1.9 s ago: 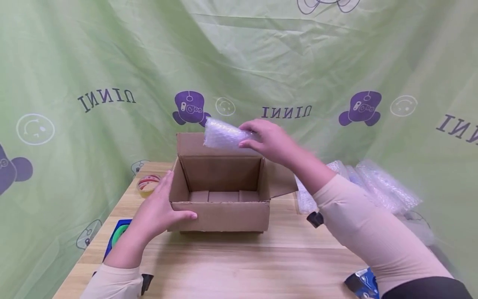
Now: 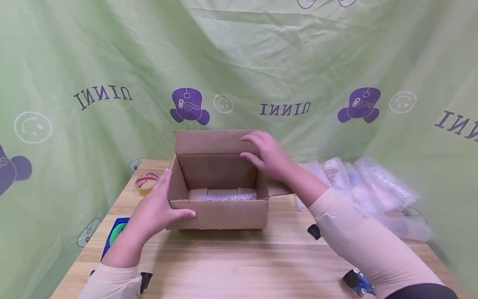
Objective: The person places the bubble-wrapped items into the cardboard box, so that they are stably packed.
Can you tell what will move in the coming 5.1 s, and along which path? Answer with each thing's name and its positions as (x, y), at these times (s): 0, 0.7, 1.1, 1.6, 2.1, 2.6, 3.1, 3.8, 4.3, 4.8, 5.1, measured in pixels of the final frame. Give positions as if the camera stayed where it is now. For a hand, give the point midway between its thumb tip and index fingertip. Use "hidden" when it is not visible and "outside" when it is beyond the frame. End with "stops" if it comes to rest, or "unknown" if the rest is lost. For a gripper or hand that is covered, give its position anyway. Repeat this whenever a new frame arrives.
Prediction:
bubble-wrapped roll with red and blue contents: (405, 227) (405, 227) (405, 227) (389, 223) (387, 222) (380, 191) (351, 167) (285, 143) (243, 133) (218, 145) (219, 160)
right hand: (242, 146) (321, 148) (358, 186) (381, 219) (384, 224) (385, 194) (358, 168) (290, 142) (248, 132) (221, 143) (220, 157)

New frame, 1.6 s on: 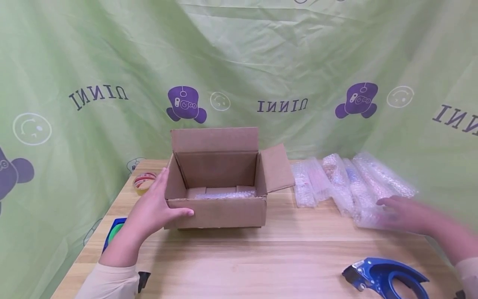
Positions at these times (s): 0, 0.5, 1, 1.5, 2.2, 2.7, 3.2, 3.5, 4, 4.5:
bubble-wrapped roll with red and blue contents: (387, 218) (385, 218) (377, 187) (348, 163) (282, 140) (239, 131) (214, 143) (216, 158) (217, 170) (227, 189)
right hand: (379, 215) (383, 220) (383, 190) (356, 164) (287, 139) (245, 130) (218, 142) (217, 156) (216, 160) (219, 153)

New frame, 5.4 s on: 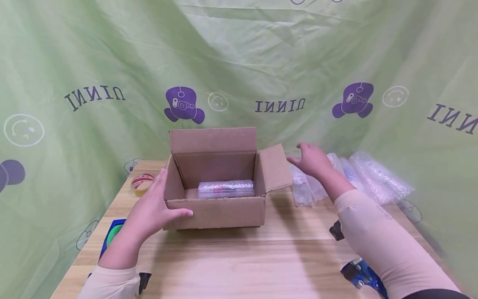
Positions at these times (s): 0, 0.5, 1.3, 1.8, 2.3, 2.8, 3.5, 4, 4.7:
flat bubble-wrapped packet: (301, 188) (301, 185) (305, 169) (300, 139) (270, 115) (226, 125) (211, 178) (216, 192) (224, 196)
right hand: (294, 151) (298, 180) (306, 164) (306, 142) (280, 120) (240, 132) (224, 181) (224, 189) (242, 154)

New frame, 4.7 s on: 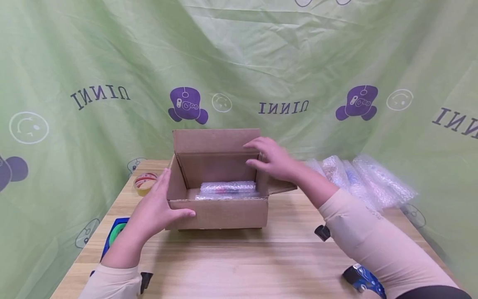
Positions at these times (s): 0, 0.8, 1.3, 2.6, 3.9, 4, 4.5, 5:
bubble-wrapped long pink item: (315, 169) (315, 169) (318, 181) (311, 158) (232, 132) (229, 136) (223, 162) (225, 183)
right hand: (246, 155) (307, 152) (314, 177) (313, 155) (246, 133) (242, 136) (233, 158) (229, 164)

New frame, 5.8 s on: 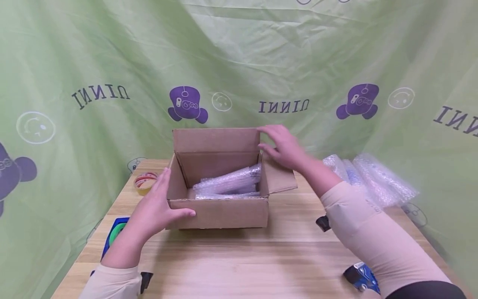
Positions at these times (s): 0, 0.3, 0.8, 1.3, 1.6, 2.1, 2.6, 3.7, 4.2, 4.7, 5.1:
bubble-wrapped round-headed pink item: (335, 168) (335, 168) (335, 168) (338, 183) (337, 182) (335, 183) (334, 182) (303, 126) (250, 126) (216, 166) (212, 190)
right hand: (259, 137) (298, 128) (328, 151) (335, 176) (336, 182) (342, 177) (343, 176) (314, 119) (261, 121) (227, 157) (224, 187)

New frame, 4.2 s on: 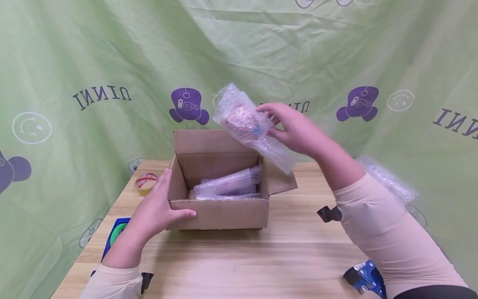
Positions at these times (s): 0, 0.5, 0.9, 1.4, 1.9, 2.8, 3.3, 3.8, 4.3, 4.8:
bubble-wrapped round-headed pink item: (251, 127) (217, 166) (213, 190) (214, 190) (218, 192) stops
bubble-wrapped slim blue item: (356, 184) (356, 184) (356, 184) (356, 184) (356, 184) (356, 184) (353, 182) (353, 186) (344, 175) (337, 197)
right hand: (262, 122) (228, 158) (225, 188) (225, 189) (261, 139) (343, 164) (350, 190) (355, 185) (341, 167) (331, 185)

